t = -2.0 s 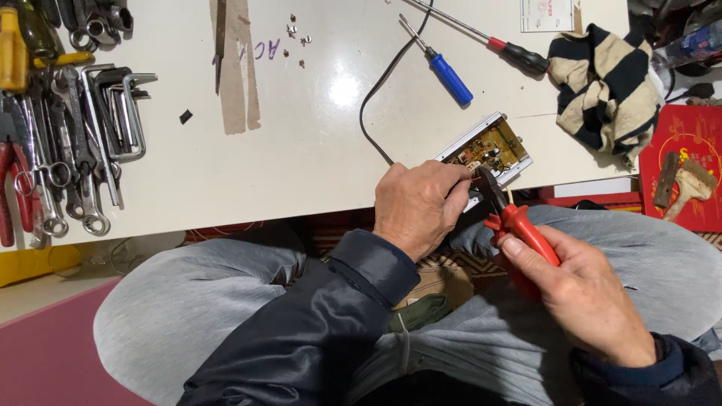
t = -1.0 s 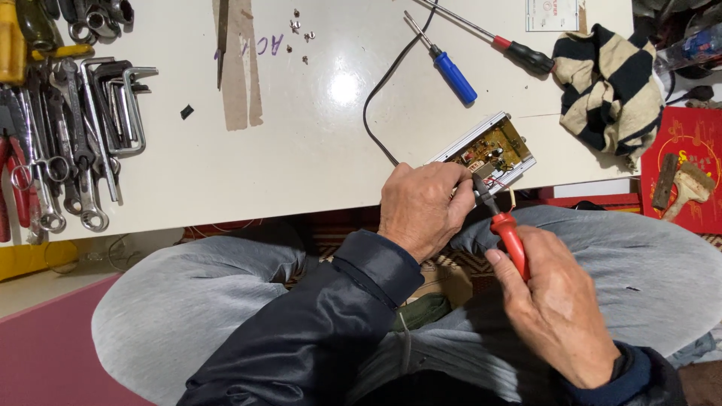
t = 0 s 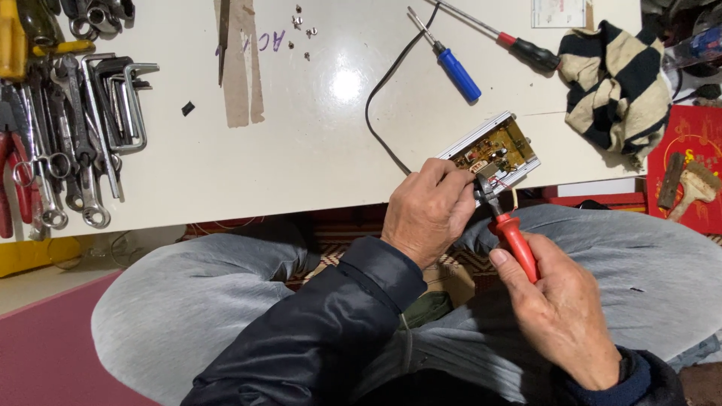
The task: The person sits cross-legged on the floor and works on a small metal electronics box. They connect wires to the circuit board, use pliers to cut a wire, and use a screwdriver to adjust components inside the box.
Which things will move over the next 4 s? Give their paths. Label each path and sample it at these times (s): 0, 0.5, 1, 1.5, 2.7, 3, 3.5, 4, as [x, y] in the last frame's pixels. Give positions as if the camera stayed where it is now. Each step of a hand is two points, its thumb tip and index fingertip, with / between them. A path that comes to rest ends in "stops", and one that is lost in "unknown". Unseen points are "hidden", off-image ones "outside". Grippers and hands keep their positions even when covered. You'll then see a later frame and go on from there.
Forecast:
red-handled cutting pliers: [508, 229] [505, 232] [503, 233] [503, 233] [510, 244] [506, 241] [501, 240] [501, 238]
left hand: [463, 187]/[468, 177] [466, 183]/[463, 182] [467, 185]/[466, 186] [467, 185]/[466, 183] [455, 183]/[465, 164] [459, 191]/[474, 164] [455, 193]/[469, 154] [456, 192]/[467, 154]
right hand: [501, 262]/[506, 249] [495, 266]/[501, 247] [494, 264]/[501, 259] [492, 264]/[499, 262] [519, 271]/[499, 265] [531, 256]/[495, 258] [526, 248]/[489, 263] [505, 263]/[485, 261]

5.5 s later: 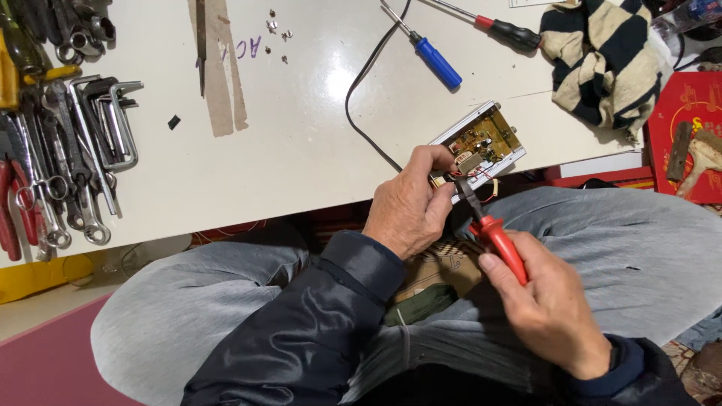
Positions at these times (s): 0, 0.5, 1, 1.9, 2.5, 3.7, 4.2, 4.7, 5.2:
red-handled cutting pliers: [490, 230] [493, 230] [483, 233] [478, 231] [481, 229] [484, 229] [483, 229] [477, 230] [475, 230]
left hand: [444, 190]/[445, 163] [448, 189]/[452, 176] [448, 187]/[452, 180] [446, 188]/[449, 183] [445, 188]/[454, 166] [437, 184]/[446, 165] [439, 181]/[448, 168] [442, 181]/[449, 175] [442, 181]/[451, 177]
right hand: [488, 264]/[485, 251] [491, 265]/[490, 236] [501, 253]/[471, 245] [505, 239]/[460, 243] [508, 236]/[474, 249] [505, 234]/[467, 235] [501, 237]/[464, 231] [493, 242]/[458, 240] [490, 242]/[453, 240]

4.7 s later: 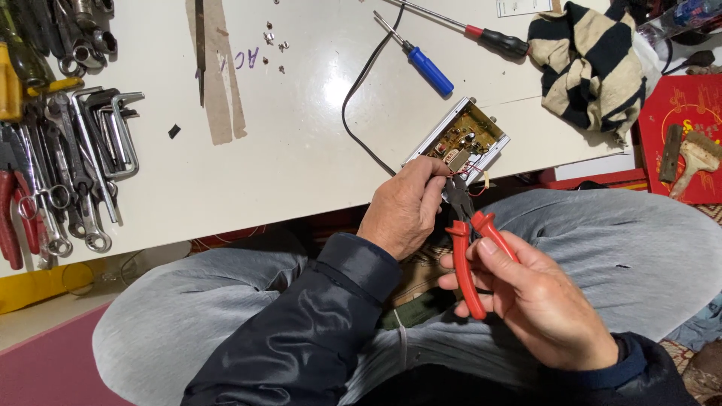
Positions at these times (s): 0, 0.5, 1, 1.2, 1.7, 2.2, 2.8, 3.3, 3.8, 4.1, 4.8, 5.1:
red-handled cutting pliers: [472, 230] [469, 230] [474, 232] [479, 233] [515, 153] [454, 140] [475, 124] [481, 120] [515, 94] [525, 90] [516, 89] [511, 89]
open metal electronics box: [459, 147] [459, 147] [460, 148] [459, 147] [456, 150] [448, 156] [440, 157] [440, 152] [437, 145] [441, 147] [427, 153] [420, 160]
left hand: [436, 182]/[443, 176] [436, 182]/[445, 177] [437, 181]/[445, 179] [437, 184]/[443, 174] [431, 188]/[437, 161] [432, 200]/[422, 159] [406, 204]/[403, 183] [427, 202]/[397, 168] [403, 172]/[385, 132] [415, 168]/[401, 158] [406, 165]/[396, 178] [410, 169]/[397, 160]
right hand: [487, 241]/[453, 240] [485, 241]/[448, 240] [480, 241]/[461, 250] [486, 246]/[463, 249] [510, 197]/[518, 178] [470, 172]/[468, 163] [472, 164]/[482, 156] [475, 162]/[483, 157] [512, 125]/[532, 117] [530, 120]/[547, 102] [434, 83]/[441, 62] [416, 70]/[413, 44]

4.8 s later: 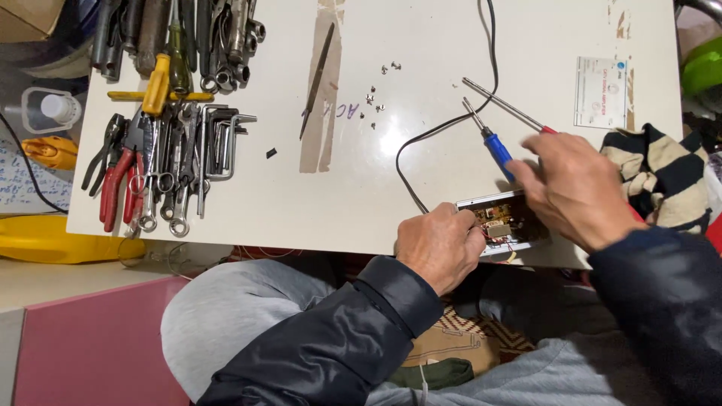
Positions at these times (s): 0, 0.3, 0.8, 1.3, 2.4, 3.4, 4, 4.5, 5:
blue-handled screwdriver: [493, 142] [494, 140] [544, 267] [522, 277] [509, 278] [509, 279] [504, 273] [530, 277] [568, 290]
open metal electronics box: [499, 223] [492, 228] [505, 222] [514, 223] [515, 225] [512, 226] [513, 224] [510, 219] [507, 220]
left hand: [476, 228]/[462, 237] [482, 233]/[468, 222] [478, 271]/[455, 192] [482, 266]/[468, 196] [481, 273]/[475, 197] [479, 273]/[474, 197] [480, 272]/[474, 195] [481, 269]/[469, 196] [478, 266]/[463, 196]
right hand: [517, 164]/[527, 147] [502, 149]/[504, 127] [535, 279]/[527, 252] [523, 290]/[521, 265] [510, 291]/[507, 270] [507, 288]/[502, 269] [504, 289]/[502, 267] [534, 290]/[532, 269] [527, 288]/[533, 279]

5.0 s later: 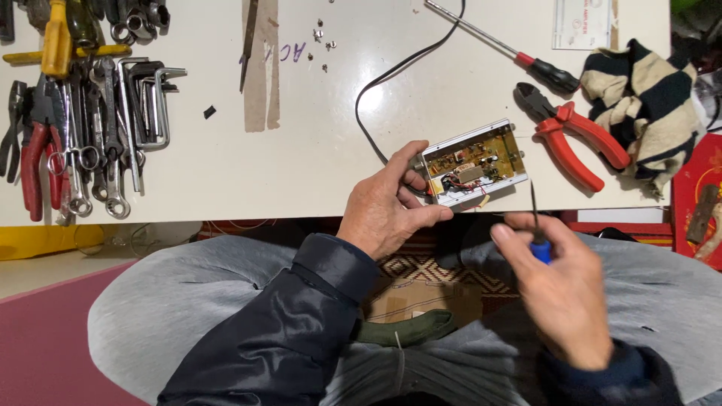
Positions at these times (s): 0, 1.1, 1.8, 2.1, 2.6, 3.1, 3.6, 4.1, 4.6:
blue-handled screwdriver: [539, 235] [504, 153] [488, 165] [489, 189] [480, 177] [474, 178] stops
open metal electronics box: [474, 166] [448, 146] [401, 139] [397, 134] [405, 136] [424, 140] [422, 134] [428, 135] [430, 138]
left hand: [446, 219]/[426, 144] [418, 168]/[389, 140] [390, 184]/[383, 154] [392, 186]/[383, 156] [395, 193]/[383, 157] [405, 201]/[392, 161] [403, 195]/[394, 161] [407, 196]/[396, 165] [411, 190]/[396, 163]
right hand: [498, 237]/[505, 226] [477, 162]/[481, 159] [496, 164]/[477, 163] [498, 200]/[496, 180] [479, 180]/[480, 163] [433, 204]/[435, 176] [422, 197]/[431, 166] stops

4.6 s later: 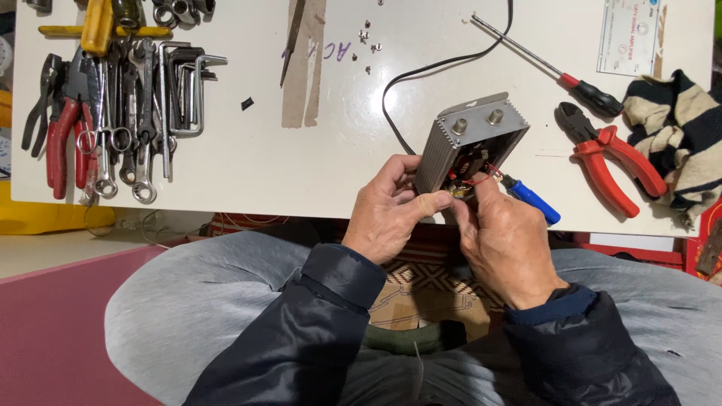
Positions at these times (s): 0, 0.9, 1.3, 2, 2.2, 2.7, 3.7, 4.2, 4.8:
open metal electronics box: [472, 148] [429, 125] [434, 131] [437, 131] [440, 132] [429, 131] [436, 132] [441, 133] [433, 123]
left hand: [450, 197]/[433, 169] [422, 159]/[415, 162] [421, 154]/[415, 170] [430, 161]/[420, 174] [428, 165]/[419, 177] [411, 142]/[412, 169] [414, 145]/[413, 170] [424, 149]/[421, 175] [415, 156]/[420, 149]
right hand: [453, 204]/[469, 178] [447, 165]/[440, 191] [451, 160]/[448, 182] [456, 177]/[454, 189] [456, 178]/[457, 190] [455, 176]/[453, 187] [451, 181]/[453, 184] [457, 181]/[458, 189] [451, 184]/[456, 179]

